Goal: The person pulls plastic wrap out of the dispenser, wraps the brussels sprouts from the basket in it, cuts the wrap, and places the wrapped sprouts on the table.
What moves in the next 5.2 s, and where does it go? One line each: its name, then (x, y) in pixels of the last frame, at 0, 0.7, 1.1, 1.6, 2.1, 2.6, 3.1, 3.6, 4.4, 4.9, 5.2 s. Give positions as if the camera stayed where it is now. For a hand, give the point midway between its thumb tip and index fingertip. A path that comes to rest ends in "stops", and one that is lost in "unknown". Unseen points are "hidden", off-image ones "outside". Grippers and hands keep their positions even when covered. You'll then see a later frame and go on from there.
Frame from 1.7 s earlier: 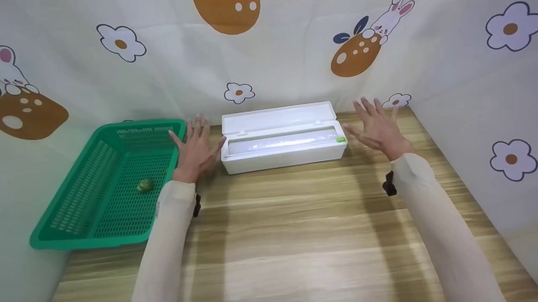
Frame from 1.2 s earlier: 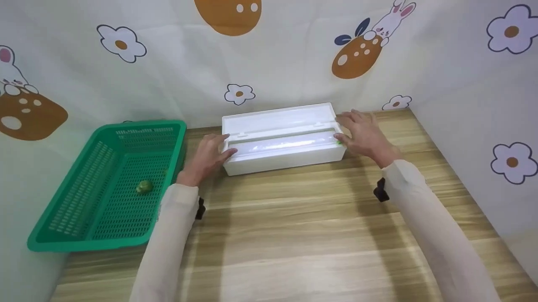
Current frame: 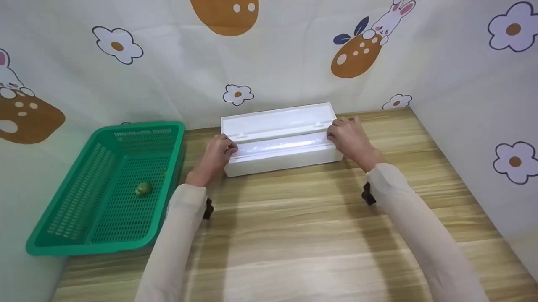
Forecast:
left hand: (233, 153) (233, 155) (234, 154) (230, 143) (226, 134) (225, 134) (224, 133) (224, 132) (226, 128) (230, 132) (229, 132)
right hand: (326, 139) (324, 141) (324, 139) (325, 134) (322, 140) (323, 137) (325, 129) stops

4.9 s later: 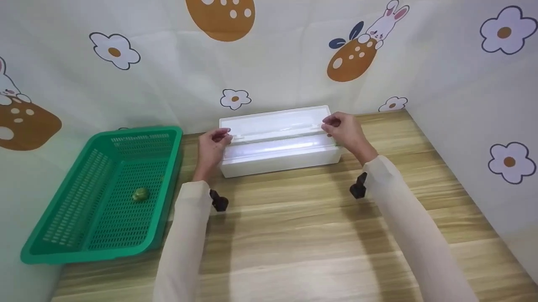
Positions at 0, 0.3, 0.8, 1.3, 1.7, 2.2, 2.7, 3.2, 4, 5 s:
clear plastic wrap: (277, 140) (278, 139) (277, 136) (277, 129) (277, 127) (277, 122) (277, 118) (276, 116) (278, 110) (276, 99)
left hand: (228, 136) (227, 136) (225, 132) (219, 122) (217, 116) (214, 106) (210, 98) (209, 93) (206, 83) (196, 63)
right hand: (321, 128) (322, 129) (321, 119) (324, 110) (327, 104) (331, 94) (333, 86) (335, 83) (339, 72) (343, 50)

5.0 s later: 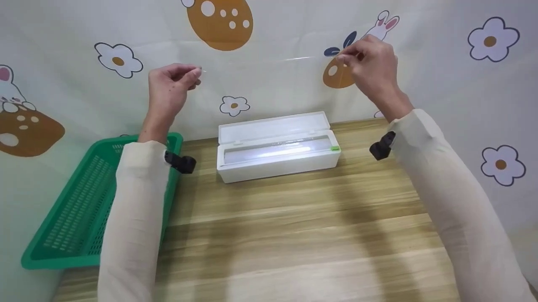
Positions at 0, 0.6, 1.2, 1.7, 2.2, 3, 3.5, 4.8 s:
clear plastic wrap: (273, 105) (276, 114) (279, 142) (282, 166) (285, 184) (286, 199) (286, 199) (286, 204)
left hand: (196, 71) (197, 93) (201, 143) (208, 186) (217, 217) (232, 243) (236, 249) (241, 249)
right hand: (337, 58) (345, 77) (358, 127) (361, 169) (358, 201) (349, 225) (345, 232) (339, 221)

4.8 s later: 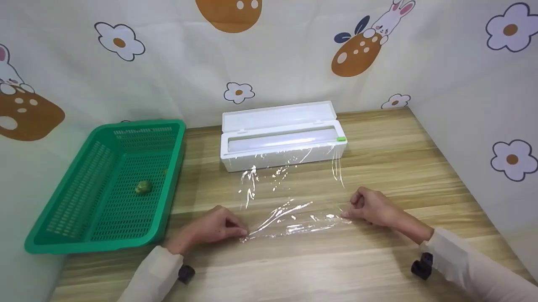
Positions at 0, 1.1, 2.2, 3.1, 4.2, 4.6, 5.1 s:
green brussels sprout: (143, 187) (143, 187) (143, 187) (143, 187) (144, 176) (141, 162) (142, 148)
left hand: (244, 238) (228, 199) (146, 148) (145, 174) (141, 169) (137, 158) (137, 145)

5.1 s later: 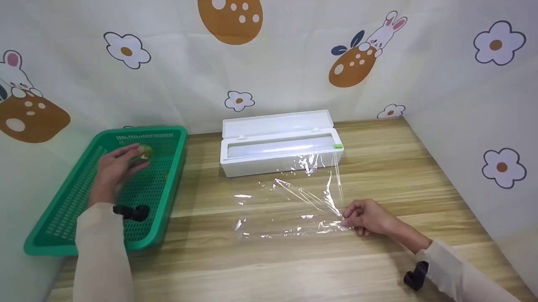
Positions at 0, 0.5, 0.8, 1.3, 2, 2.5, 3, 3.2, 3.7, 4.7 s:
green brussels sprout: (145, 152) (156, 136) (174, 129) (214, 134) (256, 161) (277, 182) (285, 197) (285, 199) (287, 207) (288, 215)
left hand: (139, 149) (150, 134) (169, 128) (206, 134) (250, 162) (271, 184) (279, 198) (279, 199) (282, 209) (272, 211)

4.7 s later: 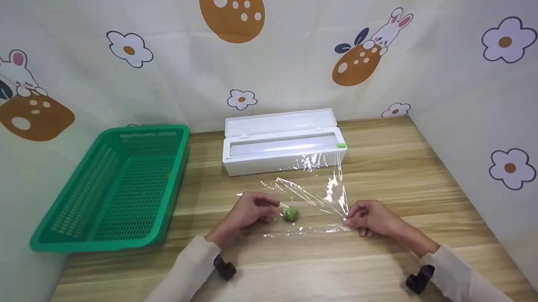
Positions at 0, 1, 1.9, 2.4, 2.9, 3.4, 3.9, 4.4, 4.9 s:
clear plastic wrap: (293, 195) (290, 197) (290, 195) (289, 193) (288, 188) (289, 188) (289, 187) (288, 186) (287, 183)
green brussels sprout: (290, 214) (290, 214) (290, 214) (290, 214) (288, 207) stops
left hand: (274, 211) (244, 234) (243, 234) (239, 222) (237, 213) (238, 212) (245, 196) (271, 196) (281, 202)
right hand: (344, 224) (344, 227) (345, 220) (340, 212) (336, 209) (335, 208) (329, 193) (304, 194) (292, 200)

